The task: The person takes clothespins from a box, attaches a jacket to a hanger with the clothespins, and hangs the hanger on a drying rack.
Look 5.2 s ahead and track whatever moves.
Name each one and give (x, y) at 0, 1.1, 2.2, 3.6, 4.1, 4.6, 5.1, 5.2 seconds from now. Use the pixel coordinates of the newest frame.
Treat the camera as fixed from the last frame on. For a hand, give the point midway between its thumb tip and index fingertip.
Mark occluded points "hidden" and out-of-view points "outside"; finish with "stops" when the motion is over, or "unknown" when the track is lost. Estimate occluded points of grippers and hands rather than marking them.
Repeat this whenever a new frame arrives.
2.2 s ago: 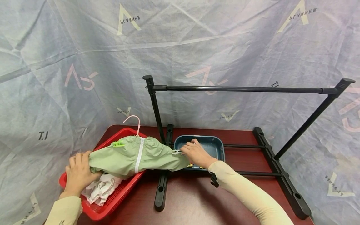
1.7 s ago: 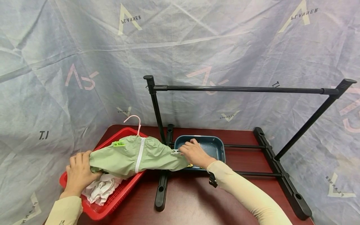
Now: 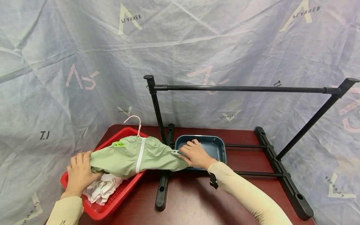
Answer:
right hand: (180, 155) (179, 155) (181, 157) (183, 164) (181, 163) (180, 162) (180, 159) (180, 159)

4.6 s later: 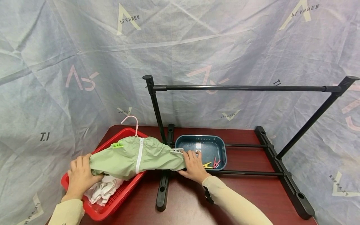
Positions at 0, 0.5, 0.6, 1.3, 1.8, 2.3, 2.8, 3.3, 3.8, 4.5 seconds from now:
white clothespin: (177, 151) (177, 147) (177, 147) (178, 147) (178, 148) (179, 148) (180, 150) (182, 153) (183, 155) (185, 157)
right hand: (180, 162) (180, 159) (180, 159) (180, 162) (179, 163) (178, 164) (178, 166) (179, 168) (180, 170) (183, 172)

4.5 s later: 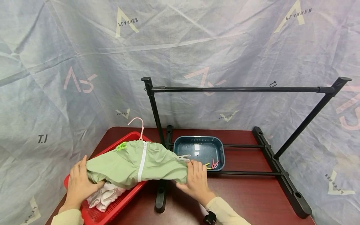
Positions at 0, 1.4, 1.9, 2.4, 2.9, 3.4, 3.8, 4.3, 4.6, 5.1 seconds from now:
green jacket on pink hanger: (140, 163) (145, 162) (148, 160) (151, 159) (154, 158) (155, 158) stops
white clothespin: (184, 157) (193, 163) (199, 163) (202, 164) (204, 165) (205, 166) stops
white cloth: (105, 194) (105, 194) (105, 194) (105, 194) (105, 194) (105, 194) (105, 194) (105, 194) (122, 176) (123, 175)
left hand: (94, 170) (90, 176) (93, 176) (97, 177) (102, 178) (106, 178) (104, 179) (111, 175) (113, 176) (116, 179)
right hand: (182, 173) (189, 176) (194, 177) (196, 178) (198, 179) stops

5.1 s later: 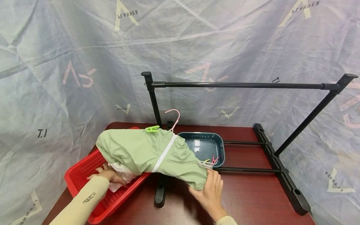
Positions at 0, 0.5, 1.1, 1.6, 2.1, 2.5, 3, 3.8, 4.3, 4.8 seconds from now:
green jacket on pink hanger: (157, 154) (157, 154) (158, 154) (159, 153) (159, 153) (159, 152) (162, 150) (169, 149) (172, 150) (173, 150)
white clothespin: (206, 164) (206, 165) (206, 165) (206, 166) (207, 166) (207, 166) (211, 167) (219, 169) (222, 170) (224, 170)
white cloth: (121, 175) (122, 174) (123, 173) (122, 171) (121, 169) (120, 167) (117, 163) (118, 157) (119, 156) (121, 157)
right hand: (198, 178) (199, 179) (199, 179) (199, 179) (199, 179) (200, 179) (203, 181) (210, 182) (213, 182) (215, 182)

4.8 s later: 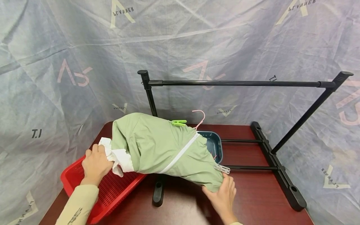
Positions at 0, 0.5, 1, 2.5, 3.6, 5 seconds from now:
green jacket on pink hanger: (172, 149) (176, 150) (181, 152) (196, 153) (209, 153) (214, 155)
white clothespin: (222, 169) (227, 169) (232, 169) (241, 169) (255, 174) (259, 175)
white cloth: (119, 157) (123, 156) (128, 155) (159, 154) (177, 157) (186, 160)
left hand: (106, 155) (108, 153) (115, 151) (145, 149) (166, 152) (180, 161)
right hand: (214, 181) (219, 181) (223, 182) (232, 182) (245, 185) (251, 189)

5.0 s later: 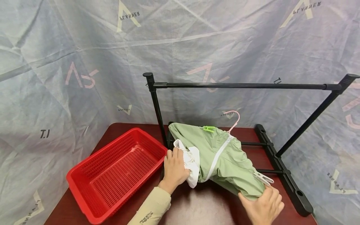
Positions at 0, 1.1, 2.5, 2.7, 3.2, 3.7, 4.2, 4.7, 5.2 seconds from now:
white clothespin: (263, 178) (263, 174) (260, 175) (261, 175) (262, 173) (263, 171) (264, 171) (266, 171) (270, 172)
white cloth: (190, 162) (189, 168) (189, 174) (189, 174) (189, 176) stops
left hand: (183, 162) (181, 170) (180, 176) (180, 176) (182, 177) (182, 178) (183, 176) (185, 174) (181, 160)
right hand: (255, 192) (259, 187) (255, 186) (254, 186) (259, 180) (263, 176) (266, 175) (268, 174) (271, 175)

